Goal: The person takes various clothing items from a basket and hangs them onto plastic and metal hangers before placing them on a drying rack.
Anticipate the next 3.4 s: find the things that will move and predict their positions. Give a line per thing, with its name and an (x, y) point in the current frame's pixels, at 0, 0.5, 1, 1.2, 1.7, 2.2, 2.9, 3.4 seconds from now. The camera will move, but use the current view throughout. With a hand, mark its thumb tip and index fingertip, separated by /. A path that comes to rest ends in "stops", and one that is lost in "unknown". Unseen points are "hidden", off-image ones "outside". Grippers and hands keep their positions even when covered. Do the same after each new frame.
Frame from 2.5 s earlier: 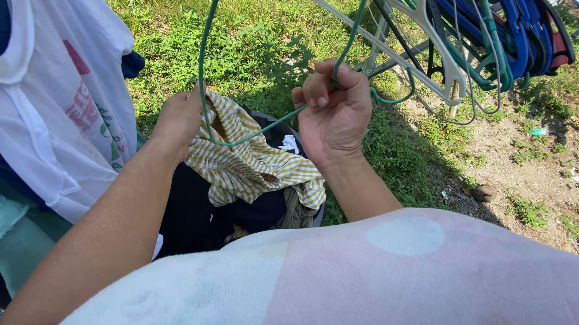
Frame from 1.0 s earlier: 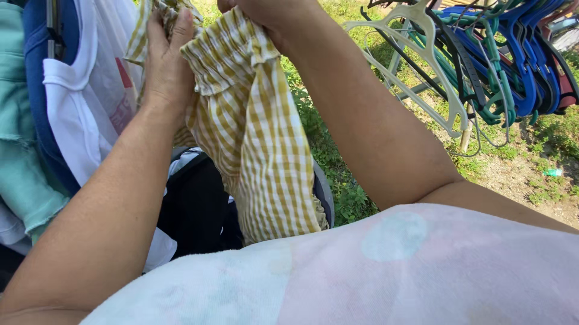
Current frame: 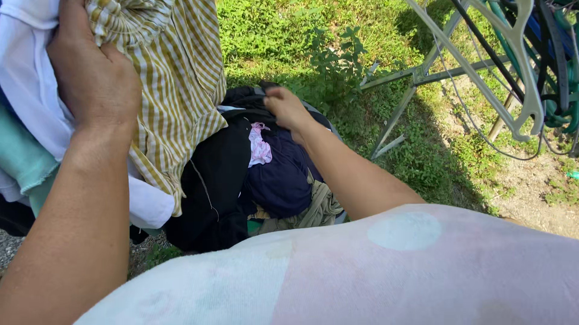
yellow checkered garment: (172, 86) (222, 82) (241, 99) (252, 109) (240, 117) (232, 113) (211, 97) (219, 104)
round gray laundry basket: (253, 176) (268, 181) (259, 180) (259, 179) (274, 180) (294, 188) stops
left hand: (99, 51)/outside (169, 101)/(157, 85) (142, 91)/(134, 80) (145, 84)/(134, 73) (133, 83)/(118, 71) (136, 87)/(122, 77) (132, 98)/(123, 88) (136, 99)/(125, 88)
right hand: (264, 103)/(267, 93) (329, 194)/(344, 185) (327, 196)/(349, 177) (328, 194)/(349, 173) (356, 191)/(377, 171) (369, 222)/(396, 212) (367, 226)/(394, 216) (370, 232)/(396, 221)

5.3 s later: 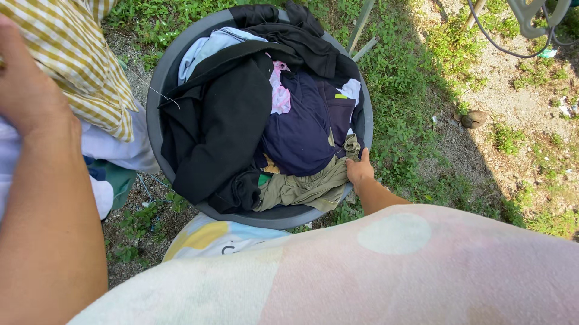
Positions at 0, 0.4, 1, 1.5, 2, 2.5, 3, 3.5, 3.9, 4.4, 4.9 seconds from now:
round gray laundry basket: (260, 117) (258, 130) (258, 151) stops
navy printed T-shirt: (299, 131) (299, 131) (321, 141) (526, 89) (514, 79) (405, 143) (342, 53) (249, 135) (269, 156) (309, 147) (254, 150)
black garment: (222, 131) (222, 131) (250, 124) (223, 135) (204, 131) (214, 170) stops
small white garment with pink trim: (280, 89) (280, 89) (280, 89) (282, 73) (267, 172) stops
right hand: (348, 162)/(368, 149) (348, 158)/(364, 147) (297, 138)/(299, 133) (373, 55)/(379, 51) outside (440, 4)/outside (438, 51)/(441, 29) (290, 169)/(269, 160) (337, 149)/(320, 148) (412, 82)/(411, 84) (319, 114)/(314, 97)

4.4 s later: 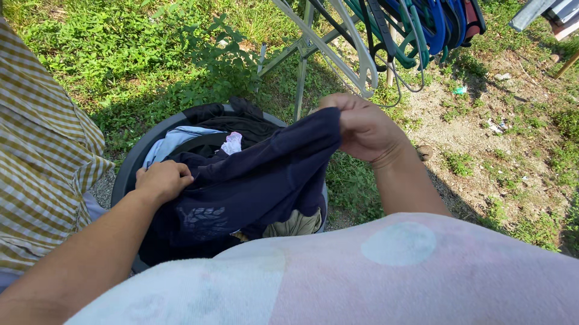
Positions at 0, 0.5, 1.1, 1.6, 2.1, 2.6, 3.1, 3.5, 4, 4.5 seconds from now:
navy printed T-shirt: (249, 185) (226, 206) (214, 120) (212, 144) (212, 146) (219, 139) (223, 161) (224, 166) (220, 175) (219, 167)
black plastic hanger: (384, 32) (384, 32) (384, 32) (384, 32) (384, 32) (384, 32) (384, 32) (384, 32) (383, 3) (381, 45)
left hand: (191, 184)/(190, 181) (193, 202)/(186, 191) (90, 40)/(113, 58) (135, 63)/(149, 66) (131, 51)/(126, 54) (134, 36)/(126, 36) (171, 90)/(171, 95) (180, 110)/(185, 114) (206, 129)/(203, 132) (211, 110)/(206, 119)
right hand: (326, 128)/(324, 130) (279, 169)/(273, 157) (287, 47)/(280, 42) (286, 83)/(289, 84) (322, 74)/(323, 72) (327, 61)/(334, 60) (302, 117)/(303, 109) (309, 111)/(309, 102) (363, 15)/(364, 4) (367, 60)/(370, 61)

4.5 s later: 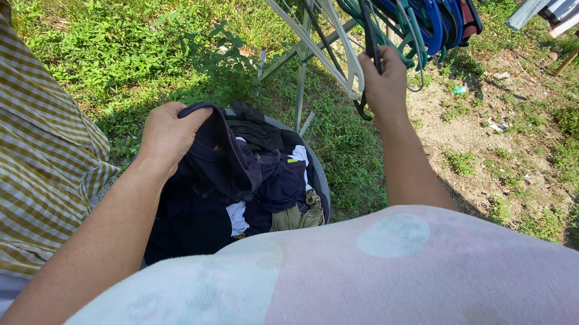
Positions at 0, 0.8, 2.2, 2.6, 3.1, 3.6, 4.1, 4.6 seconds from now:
navy printed T-shirt: (217, 167) (216, 176) (199, 156) (210, 168) (207, 159) (213, 172) (208, 169) (196, 154)
black plastic hanger: (369, 41) (206, 82) (201, 112) (213, 115) (221, 117) (227, 135) (209, 123) (191, 97)
left hand: (208, 111)/(204, 120) (221, 133)/(225, 141) (172, 82)/(172, 92) (130, 103)/(146, 104) (102, 72)/(105, 75) (124, 108)/(104, 114) (182, 132)/(156, 120) (145, 100)/(120, 90)
right hand: (361, 58)/(364, 59) (245, 160)/(248, 155) (237, 148)/(242, 139) (259, 134)/(256, 125) (264, 127)/(261, 120) (257, 142)/(242, 128) (243, 123)/(252, 63) (300, 99)/(297, 79)

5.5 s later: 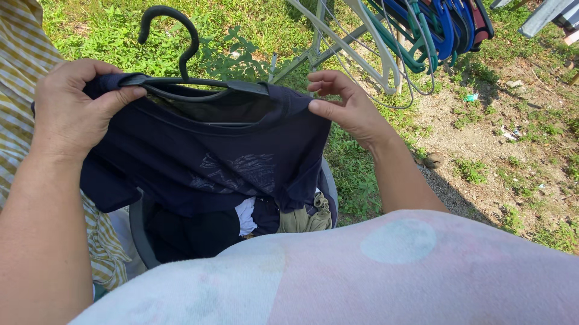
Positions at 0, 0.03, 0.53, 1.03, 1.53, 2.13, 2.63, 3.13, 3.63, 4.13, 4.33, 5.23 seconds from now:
navy printed T-shirt: (208, 149) (208, 149) (223, 132) (207, 105) (160, 98) (101, 109) (79, 147) (93, 167) (124, 169) stops
black plastic hanger: (185, 84) (190, 86) (219, 33) (180, 37) (120, 42) hidden hidden hidden hidden hidden hidden hidden
white T-shirt: (302, 154) (302, 154) (302, 154) (302, 154) (302, 154) (302, 154) (302, 154) (302, 154) (302, 154) (302, 154) (302, 154) (285, 172)
black garment: (199, 233) (199, 233) (199, 233) (199, 233) (199, 233) (199, 233) (199, 233) (199, 233) (214, 166) (218, 173) (212, 176) (198, 179)
dark purple garment with yellow tag: hidden hidden hidden (292, 174) (292, 174) (292, 174) (292, 174) (293, 169) (279, 173) (262, 166) (233, 227) (233, 227)
left hand: (141, 93)/(119, 76) (143, 95)/(120, 77) (71, 74)/(63, 83) (44, 31)/(35, 22) (261, 151)/(227, 92) (41, 159)/(80, 170) (50, 208)/(60, 217) (91, 202)/(100, 210) (237, 230)/(194, 204) (264, 229)/(223, 202) (233, 244)/(214, 207) (260, 195)/(249, 170)
right hand: (313, 105)/(311, 90) (307, 114)/(304, 97) (345, 58)/(349, 47) outside (187, 49)/(184, 19) (200, 173)/(186, 160) (258, 217)/(255, 197) (271, 206)/(269, 185) (282, 210)/(285, 196) (250, 272)/(242, 272) (269, 202)/(263, 197) (290, 177)/(286, 174)

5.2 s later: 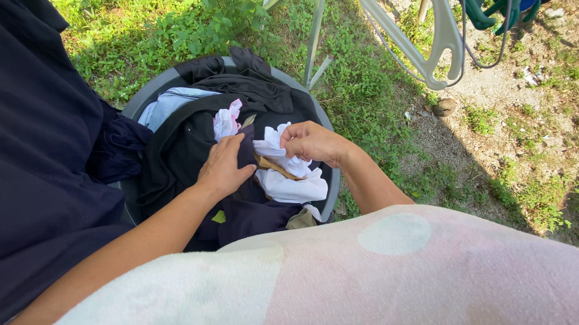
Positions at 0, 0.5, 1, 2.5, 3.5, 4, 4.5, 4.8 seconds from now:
white T-shirt: (280, 149) (277, 156) (302, 129) (223, 168) (213, 157) (266, 124) (288, 111) (226, 156)
left hand: (251, 169)/(238, 137) (268, 174)/(260, 156) (267, 141)/(263, 139) (153, 128)/(144, 125) (197, 184)/(189, 150) (243, 140)/(214, 92) (148, 36)/(153, 37) (211, 93)/(211, 74)
right hand: (287, 154)/(283, 150) (290, 150)/(289, 145) (350, 119)/(342, 90) (345, 77)/(361, 52) (249, 173)/(237, 138) (260, 58)/(252, 38) outside (306, 141)/(316, 104)

